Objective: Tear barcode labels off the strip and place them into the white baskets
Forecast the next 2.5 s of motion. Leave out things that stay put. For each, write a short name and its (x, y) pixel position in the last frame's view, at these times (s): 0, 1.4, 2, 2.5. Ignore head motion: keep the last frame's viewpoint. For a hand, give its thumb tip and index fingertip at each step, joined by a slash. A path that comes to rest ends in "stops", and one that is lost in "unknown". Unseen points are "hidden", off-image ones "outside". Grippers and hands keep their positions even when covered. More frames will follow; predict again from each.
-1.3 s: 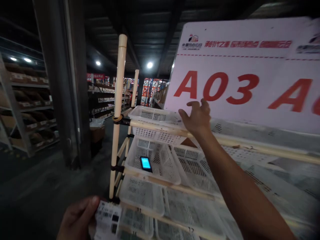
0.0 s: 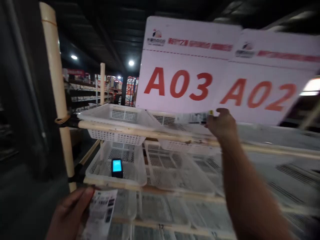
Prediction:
long strip of barcode labels: (99, 215) hidden outside outside

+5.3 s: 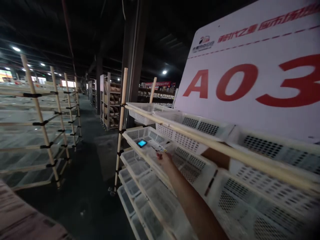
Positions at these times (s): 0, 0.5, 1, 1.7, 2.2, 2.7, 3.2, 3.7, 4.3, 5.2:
long strip of barcode labels: hidden (92, 183) (140, 231) (152, 219) (168, 236) outside outside outside (162, 239) (146, 214)
white barcode label: (155, 146) (145, 143) stops
white barcode label: hidden hidden (146, 188) (173, 173) (172, 167) stops
white barcode label: hidden hidden hidden hidden (193, 206) (221, 226) outside hidden hidden hidden
white barcode label: hidden hidden hidden hidden hidden hidden hidden hidden (177, 211) (159, 228)
right hand: (159, 146)/(157, 148) (102, 173)/(108, 158) (158, 167)/(159, 168) (190, 173)/(191, 177) (198, 186)/(196, 188) (236, 207)/(233, 211) outside (158, 202)/(155, 205) (187, 193)/(186, 196) (169, 223)/(171, 226)

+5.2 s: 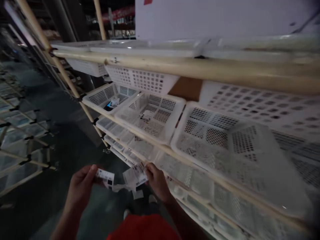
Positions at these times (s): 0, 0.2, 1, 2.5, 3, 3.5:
long strip of barcode labels: (111, 183) (113, 185) (121, 196) hidden outside outside
white barcode label: (135, 176) (118, 145) hidden hidden hidden hidden
white barcode label: hidden hidden (134, 166) (213, 160) stops
white barcode label: hidden hidden hidden (175, 194) (275, 206) outside
right hand: (144, 168)/(146, 169) (124, 139)/(124, 142) (129, 147)/(133, 151) (200, 189)/(199, 196) outside outside

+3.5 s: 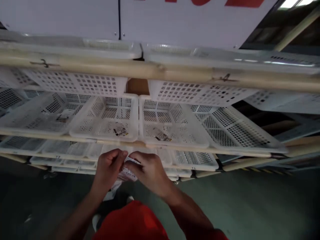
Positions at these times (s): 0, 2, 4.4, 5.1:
long strip of barcode labels: (122, 179) (65, 206) (134, 204) (131, 203)
white barcode label: (130, 168) (106, 148) hidden hidden
white barcode label: hidden hidden (128, 181) (132, 174)
left hand: (125, 151)/(120, 165) (31, 200)/(35, 209) (135, 164)/(127, 173) (127, 192)/(128, 195)
right hand: (132, 158)/(131, 158) (110, 156)/(110, 158) (151, 185)/(151, 155) (140, 162)/(140, 165)

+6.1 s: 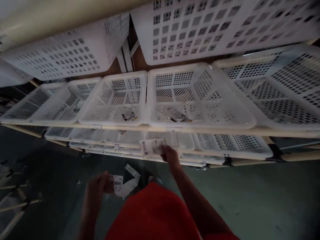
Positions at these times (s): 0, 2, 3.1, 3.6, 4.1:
long strip of barcode labels: (124, 187) (135, 181) (39, 200) hidden hidden
white barcode label: (153, 147) (164, 136) (164, 136) hidden hidden
left hand: (112, 171)/(114, 179) (124, 171)/(124, 174) (19, 196)/(29, 203) unknown
right hand: (161, 143)/(160, 151) (184, 143)/(179, 143) (74, 145)/(79, 149) (71, 152)/(72, 155) (13, 168)/(17, 172)

